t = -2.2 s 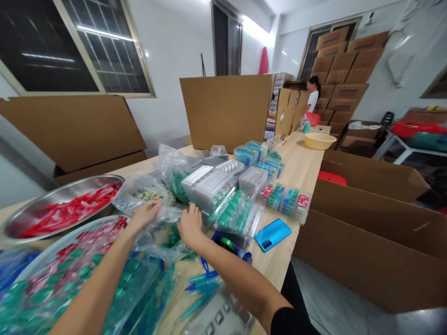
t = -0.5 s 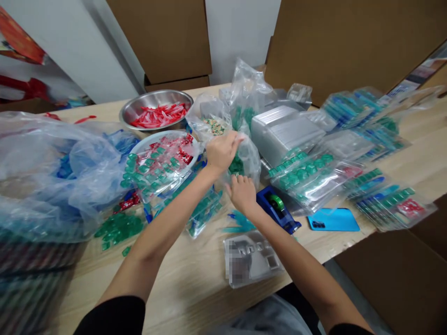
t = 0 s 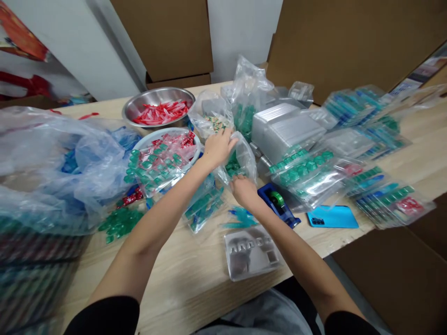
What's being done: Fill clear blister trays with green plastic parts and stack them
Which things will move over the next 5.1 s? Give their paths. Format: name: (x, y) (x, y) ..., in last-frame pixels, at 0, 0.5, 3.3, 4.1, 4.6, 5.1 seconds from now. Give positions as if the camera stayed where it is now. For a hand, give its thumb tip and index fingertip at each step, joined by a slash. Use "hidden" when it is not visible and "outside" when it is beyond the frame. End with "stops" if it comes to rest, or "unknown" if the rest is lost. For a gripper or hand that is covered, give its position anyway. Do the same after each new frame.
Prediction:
left hand: (235, 140)/(231, 134) (222, 140)/(226, 138) unknown

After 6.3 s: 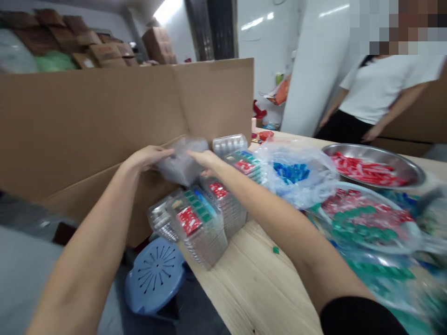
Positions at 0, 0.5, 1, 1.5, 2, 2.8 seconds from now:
stack of empty clear blister trays: (182, 162) (215, 212) (280, 310) outside outside outside

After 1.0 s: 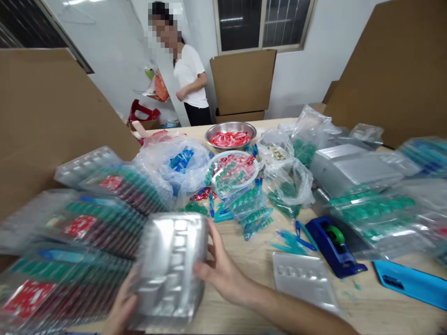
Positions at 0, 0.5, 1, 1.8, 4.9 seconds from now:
stack of empty clear blister trays: (170, 270) (221, 286) (263, 309) (254, 302) hidden
left hand: (144, 291)/(148, 263) (195, 283)/(196, 272) (241, 271)/(244, 271) (237, 301)/(243, 311) unknown
right hand: (189, 273)/(206, 215) (239, 322)/(234, 260) (282, 319)/(263, 296) outside/(229, 271) unknown

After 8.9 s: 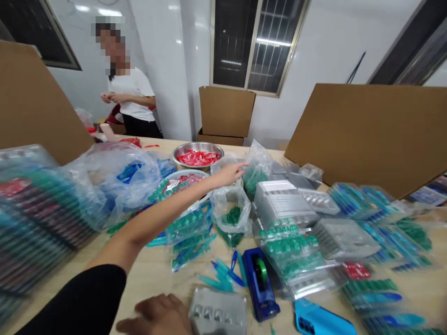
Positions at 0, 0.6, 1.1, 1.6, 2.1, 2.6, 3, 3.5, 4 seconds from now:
clear blister tray: hidden hidden hidden hidden hidden hidden hidden (97, 319) outside
left hand: (246, 178)/(248, 171) (228, 205)/(229, 202) (252, 180)/(257, 163) (241, 203)/(246, 191) outside outside outside (7, 321)/outside outside/(38, 331)

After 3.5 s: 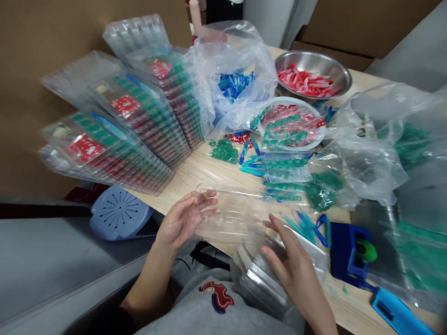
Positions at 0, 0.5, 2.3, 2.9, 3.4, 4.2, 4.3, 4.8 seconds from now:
stack of empty clear blister trays: (265, 273) (263, 273) (256, 260) (256, 267) (253, 274) (273, 274) (273, 277) (275, 269)
clear blister tray: (227, 214) (220, 228) hidden hidden (177, 204) stops
clear blister tray: hidden hidden hidden hidden hidden (250, 201) (260, 204) (271, 196)
left hand: (196, 196)/(193, 207) (204, 230)/(205, 208) (279, 196)/(262, 170) (281, 258)/(264, 244) (274, 262)/(264, 257) (212, 182)/(212, 190) (219, 186)/(218, 196) (230, 196)/(224, 175)
right hand: (263, 243)/(266, 214) (239, 228)/(226, 206) (263, 254)/(267, 244) (275, 261)/(277, 246) (259, 257)/(267, 234) (277, 251)/(277, 228) (293, 248)/(292, 223) (295, 211)/(296, 192)

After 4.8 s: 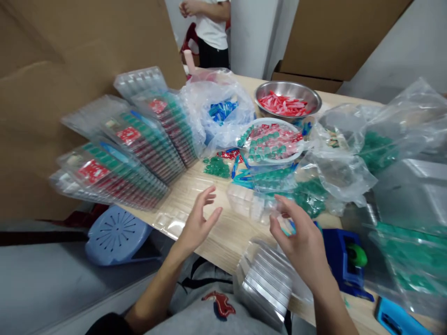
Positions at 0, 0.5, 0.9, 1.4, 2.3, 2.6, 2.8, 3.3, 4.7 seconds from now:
stack of empty clear blister trays: (264, 282) (264, 282) (264, 282) (264, 285) (256, 295) (256, 295) (256, 295) (257, 291) (264, 278)
clear blister tray: (251, 203) (226, 207) stops
clear blister tray: hidden hidden hidden hidden (222, 234) (222, 237) (228, 251) (202, 240) (215, 237)
left hand: (217, 207)/(212, 188) (199, 211)/(194, 202) (211, 219)/(214, 222) (255, 270)/(260, 273) (190, 222)/(194, 224) (200, 220)/(201, 229) (226, 238)/(222, 249) (172, 225)/(174, 232) (195, 224)/(196, 217)
right hand: (272, 214)/(272, 197) (220, 190)/(218, 193) (241, 205)/(237, 202) (253, 277)/(259, 236) (255, 232)/(259, 206) (251, 228)/(255, 197) (221, 257)/(223, 216) (237, 284)/(242, 283) (286, 300)/(244, 285)

